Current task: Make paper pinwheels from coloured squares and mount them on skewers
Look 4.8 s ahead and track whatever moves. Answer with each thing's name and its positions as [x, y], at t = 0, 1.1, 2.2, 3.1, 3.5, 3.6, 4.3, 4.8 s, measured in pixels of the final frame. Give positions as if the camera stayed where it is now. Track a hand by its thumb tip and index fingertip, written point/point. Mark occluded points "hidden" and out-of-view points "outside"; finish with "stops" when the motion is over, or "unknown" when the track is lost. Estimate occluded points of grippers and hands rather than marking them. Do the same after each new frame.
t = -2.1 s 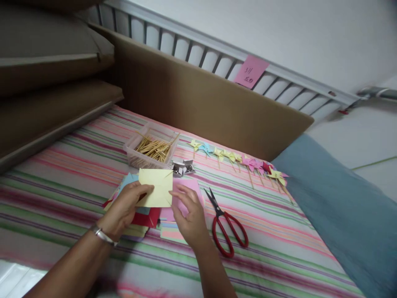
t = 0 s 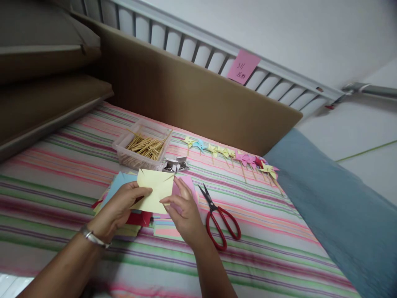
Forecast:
yellow paper pinwheel sheet: [155, 190] [162, 197] [168, 208] [172, 200] [170, 199] [167, 199] [153, 188] [161, 197]
left hand: [156, 191]/[156, 190] [165, 199]/[163, 198] [168, 215]/[168, 215] [173, 200]/[176, 195] [171, 199]/[171, 199] [170, 197]/[164, 204] [154, 188]/[152, 192] [163, 198]/[162, 196]
right hand: [168, 205]/[160, 203] [167, 202]/[169, 208] [174, 211]/[173, 185] [174, 198]/[179, 181] [172, 197]/[175, 183] [172, 196]/[176, 182] [168, 204]/[160, 198] [164, 203]/[164, 205]

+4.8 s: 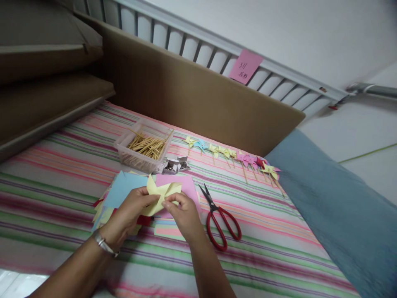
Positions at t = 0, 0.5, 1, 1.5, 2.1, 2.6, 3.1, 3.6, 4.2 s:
yellow paper pinwheel sheet: [162, 196] [163, 198] [164, 199] [163, 199] [168, 210] [174, 200] [168, 199] [153, 189] [153, 189]
left hand: [163, 197]/[163, 195] [165, 198]/[164, 197] [166, 199]/[164, 198] [165, 200]/[164, 198] [172, 217]/[170, 218] [176, 201]/[179, 193] [171, 198]/[172, 196] [156, 189]/[156, 190] [155, 190]/[158, 189]
right hand: [164, 202]/[165, 205] [166, 201]/[168, 208] [166, 202]/[167, 208] [170, 201]/[170, 204] [175, 216]/[169, 188] [176, 198]/[182, 179] [170, 197]/[176, 180] [169, 204]/[166, 185] [169, 206]/[159, 199]

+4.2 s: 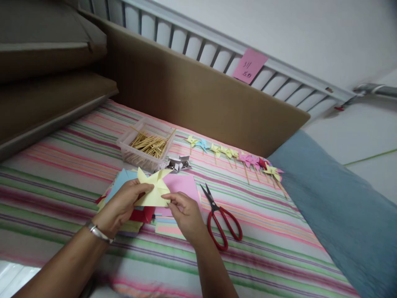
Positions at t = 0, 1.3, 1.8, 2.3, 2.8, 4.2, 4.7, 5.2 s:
yellow paper pinwheel sheet: [154, 187] [163, 196] [163, 196] [163, 195] [166, 197] hidden hidden [108, 163]
left hand: [157, 188]/[159, 187] [164, 199]/[167, 195] [169, 198]/[169, 198] [166, 196]/[167, 195] [172, 197]/[169, 196] unknown
right hand: [170, 205]/[161, 197] [167, 199]/[166, 202] [169, 198]/[170, 202] [175, 194]/[173, 195] [169, 200]/[168, 198] unknown

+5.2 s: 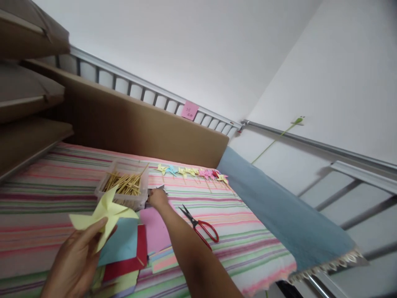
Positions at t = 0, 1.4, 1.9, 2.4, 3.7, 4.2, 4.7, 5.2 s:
yellow paper pinwheel sheet: [107, 217] [135, 216] [142, 217] [148, 218] [147, 222] [157, 225] [161, 227] [161, 228]
left hand: [114, 218]/[111, 215] [138, 217]/[136, 215] unknown
right hand: [148, 198]/[150, 195] [168, 235]/[164, 232] [165, 236]/[163, 237] [170, 233]/[167, 238] [173, 232]/[171, 234] [168, 230]/[167, 231] stops

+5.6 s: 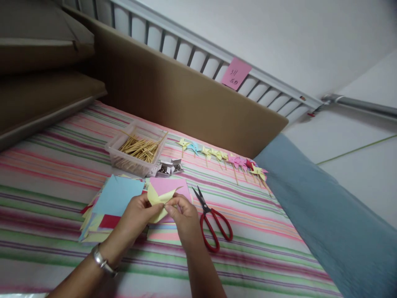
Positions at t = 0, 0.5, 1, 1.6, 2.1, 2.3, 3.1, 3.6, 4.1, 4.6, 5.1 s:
yellow paper pinwheel sheet: [161, 201] [161, 203] [164, 204] [165, 206] [164, 205] [162, 203] [124, 186] [117, 182] [151, 208] [178, 215] [173, 213]
wooden skewer: hidden hidden hidden hidden hidden hidden [131, 140] [130, 130] [191, 215] [194, 212] [184, 210]
left hand: [167, 204]/[168, 199] [170, 205]/[168, 200] [170, 205]/[171, 200] [172, 207]/[173, 201] [171, 205]/[172, 201] [171, 203]/[170, 200] [128, 186]/[130, 184] [120, 182]/[123, 181] [156, 209]/[153, 210] [179, 213]/[178, 215] [171, 206]/[175, 206]
right hand: [168, 207]/[167, 207] [167, 206]/[169, 208] [170, 205]/[172, 207] [171, 206]/[173, 208] [170, 207]/[171, 205] [170, 209]/[170, 204] [144, 141]/[141, 140] [139, 122]/[139, 126] [188, 195]/[185, 191] [191, 202]/[187, 200] [180, 205]/[176, 204]

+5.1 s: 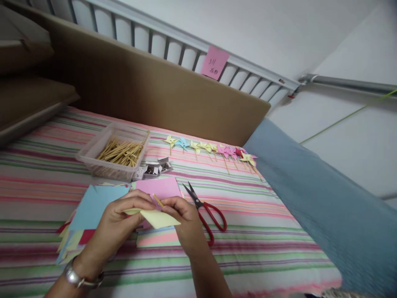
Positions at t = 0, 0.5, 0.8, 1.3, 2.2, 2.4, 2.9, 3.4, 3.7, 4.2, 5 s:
yellow paper pinwheel sheet: [154, 218] [144, 215] [144, 215] [143, 210] [141, 210] [144, 213] [142, 218] [142, 219] [141, 219] [139, 218] [124, 187]
wooden skewer: [167, 212] [160, 211] [161, 210] [166, 211] [164, 211] [162, 209] [160, 212] [161, 214] [161, 214] [160, 215] [152, 207]
left hand: [152, 210]/[156, 210] [142, 206]/[145, 208] [140, 206]/[142, 209] [141, 206]/[141, 207] [141, 206]/[139, 207] [142, 206]/[140, 209] [138, 208]/[137, 213] [139, 210]/[137, 214] [138, 210]/[136, 213] [136, 209]/[135, 213] [122, 186]/[119, 178]
right hand: [163, 207]/[159, 206] [154, 208]/[150, 207] [154, 209]/[150, 208] [157, 207]/[149, 205] [155, 210]/[145, 206] [155, 210]/[147, 206] [152, 211]/[145, 209] [151, 212]/[144, 209] [149, 212]/[144, 209] [148, 212]/[142, 210] [156, 214]/[153, 210]

